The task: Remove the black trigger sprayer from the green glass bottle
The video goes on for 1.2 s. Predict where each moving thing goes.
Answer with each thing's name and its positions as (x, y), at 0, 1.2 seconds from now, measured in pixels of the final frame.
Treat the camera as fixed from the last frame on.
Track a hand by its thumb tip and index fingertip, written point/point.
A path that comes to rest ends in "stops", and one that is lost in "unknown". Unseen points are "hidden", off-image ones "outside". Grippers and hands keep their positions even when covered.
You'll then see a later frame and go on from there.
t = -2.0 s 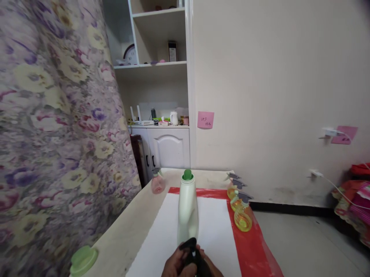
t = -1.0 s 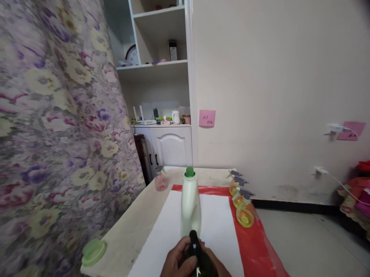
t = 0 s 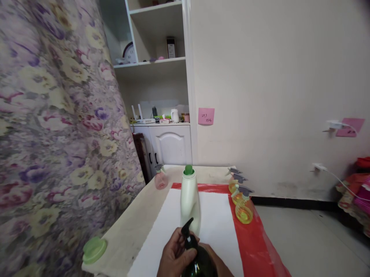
black pump sprayer head: (188, 234) (177, 231)
left hand: (195, 249)/(193, 237) (186, 240)/(181, 227)

